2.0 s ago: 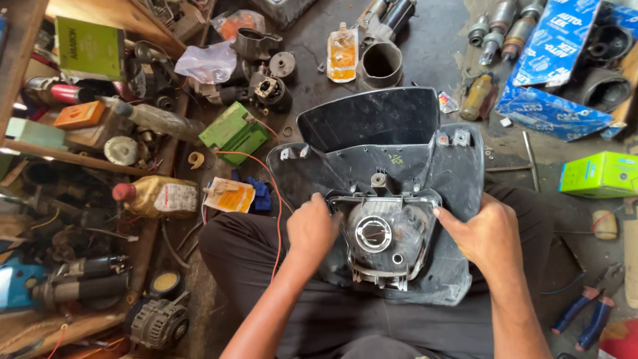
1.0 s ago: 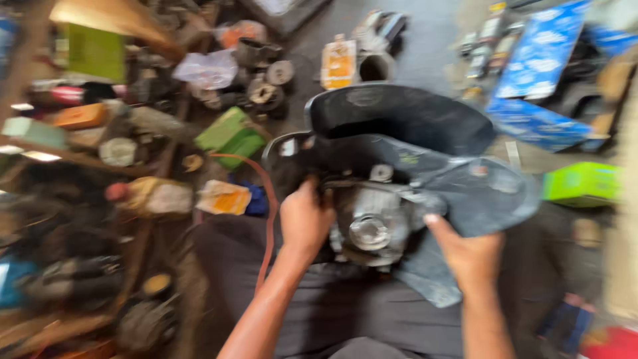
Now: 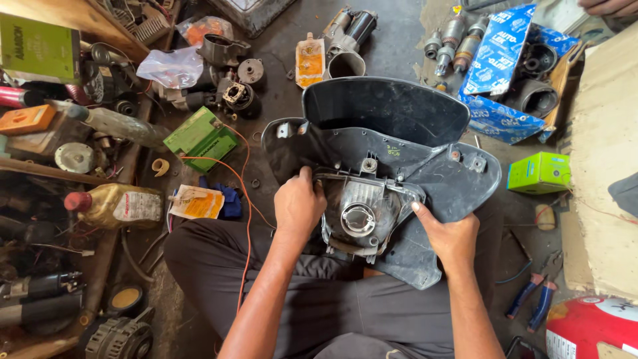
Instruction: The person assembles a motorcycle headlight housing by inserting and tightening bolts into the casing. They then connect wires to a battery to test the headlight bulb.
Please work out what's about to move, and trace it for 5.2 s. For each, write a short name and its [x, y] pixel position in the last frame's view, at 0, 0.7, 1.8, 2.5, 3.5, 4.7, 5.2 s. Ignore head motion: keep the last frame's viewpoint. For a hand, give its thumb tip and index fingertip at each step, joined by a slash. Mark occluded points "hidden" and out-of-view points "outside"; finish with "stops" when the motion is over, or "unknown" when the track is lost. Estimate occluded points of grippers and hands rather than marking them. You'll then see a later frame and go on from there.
black motorcycle headlight housing with reflector: [377, 179] [356, 166] [392, 175] [393, 180] [407, 186] stops
left hand: [319, 182]/[310, 180] [317, 182]/[305, 179] [315, 215]/[303, 211] [320, 199]/[318, 197] [336, 198]/[328, 192] [333, 198]/[333, 191] [336, 195]/[335, 190]
right hand: [417, 205]/[430, 197] [524, 202]/[528, 196] [446, 144]/[462, 138] [494, 213]/[494, 203] [348, 197]/[338, 185] [347, 199]/[347, 184] [345, 197]/[345, 184]

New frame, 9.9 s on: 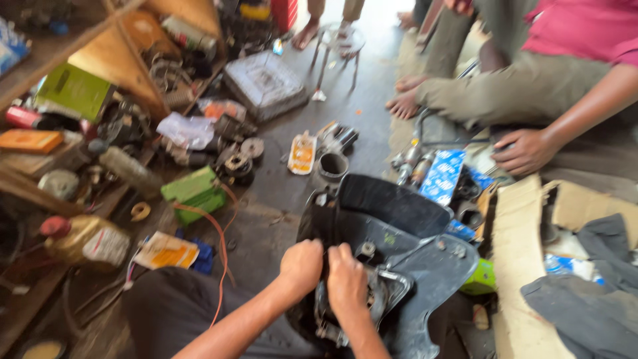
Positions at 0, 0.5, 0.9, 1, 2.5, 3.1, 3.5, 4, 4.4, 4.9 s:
black motorcycle headlight housing with reflector: [384, 261] [383, 262] [393, 249] [392, 242] [381, 264] [380, 264] [374, 262] [359, 254] [348, 253] [375, 252]
left hand: [314, 257]/[315, 255] [315, 257]/[315, 256] [320, 262]/[320, 261] [321, 262]/[321, 261] [312, 264]/[313, 260] [310, 265]/[311, 261] [308, 264]/[304, 261] [307, 272]/[295, 261] [316, 272]/[310, 253] [383, 273]/[389, 266]
right hand: [337, 258]/[332, 252] [338, 261]/[334, 255] [339, 260]/[334, 249] [338, 260]/[336, 248] [334, 262]/[331, 256] [331, 264]/[329, 256] [329, 264]/[332, 258] [410, 272]/[413, 258] [407, 275]/[410, 272] [413, 298]/[418, 291]

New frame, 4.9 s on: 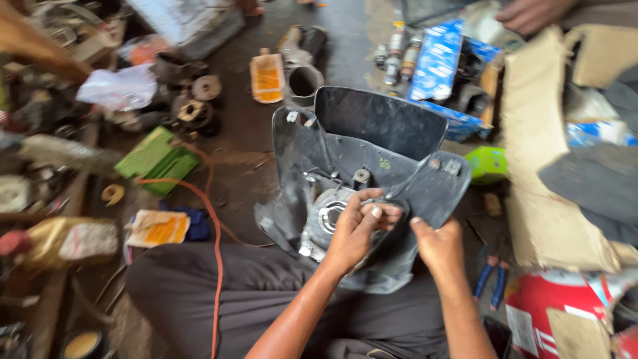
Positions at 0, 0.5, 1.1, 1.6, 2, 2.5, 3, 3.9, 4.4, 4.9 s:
black motorcycle headlight housing with reflector: [364, 184] [404, 217] [380, 223] [383, 221] [384, 216] [377, 223] [390, 202] [381, 218] [377, 216] [374, 214]
small silver bolt: hidden hidden [399, 276] [403, 283] [396, 275] [394, 268] hidden hidden hidden [359, 271]
left hand: [376, 209]/[381, 198] [396, 239]/[405, 238] [394, 257]/[408, 245] [365, 277]/[372, 264] [376, 273]/[380, 261] [289, 244]/[289, 220] [310, 185]/[316, 145] [293, 204]/[294, 165] stops
right hand: [415, 220]/[419, 211] [405, 305]/[412, 282] [394, 282]/[396, 279] [410, 287]/[406, 279] [401, 281]/[404, 277] [395, 274]/[415, 277] [382, 255]/[397, 257] [362, 254]/[376, 249] [389, 257]/[382, 262] [355, 275]/[363, 274]

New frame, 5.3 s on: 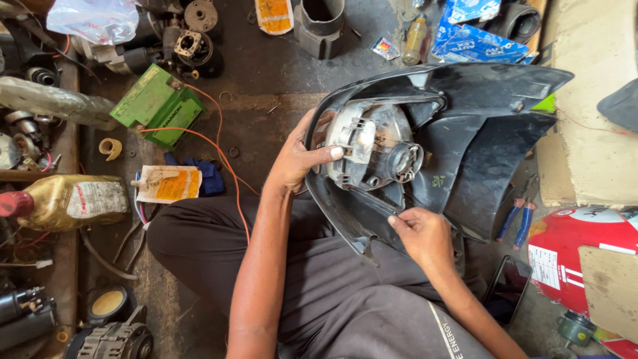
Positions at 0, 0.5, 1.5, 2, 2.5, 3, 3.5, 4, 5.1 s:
black motorcycle headlight housing with reflector: [427, 160] [426, 157] [413, 160] [415, 159] [414, 159] [414, 156] [411, 155] [409, 143] [408, 148]
left hand: [339, 156]/[330, 106] [333, 150]/[332, 106] [326, 140]/[328, 111] [325, 138]/[327, 113] [325, 138]/[327, 113] [323, 136]/[327, 113] [322, 132]/[326, 113] [319, 124]/[324, 114] [314, 127]/[295, 113]
right hand: [392, 218]/[399, 219] [391, 227]/[397, 219] [392, 226]/[405, 197] [388, 225]/[405, 204] [387, 222]/[399, 195] [399, 228]/[401, 198] [395, 225]/[389, 196] [394, 215]/[384, 190] [392, 219]/[385, 190]

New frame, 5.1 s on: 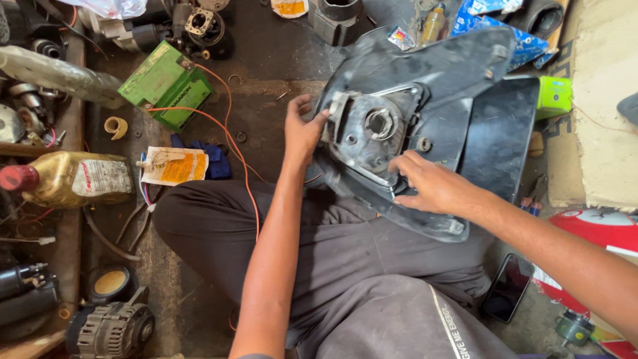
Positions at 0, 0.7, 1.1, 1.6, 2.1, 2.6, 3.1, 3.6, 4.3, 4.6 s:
black motorcycle headlight housing with reflector: [421, 135] [405, 133] [408, 136] [408, 135] [394, 125] stops
left hand: [327, 110]/[309, 95] [379, 193]/[385, 183] [376, 189]/[383, 179] [370, 185]/[381, 173] [370, 176]/[379, 165] [364, 170]/[377, 162] stops
right hand: [400, 205]/[395, 175] [395, 205]/[400, 179] [385, 202]/[400, 174] [387, 197]/[398, 171] [399, 203]/[391, 178] [399, 204]/[387, 183] [387, 198]/[373, 187] [388, 197]/[376, 186] [391, 194]/[375, 186] [393, 191]/[378, 187]

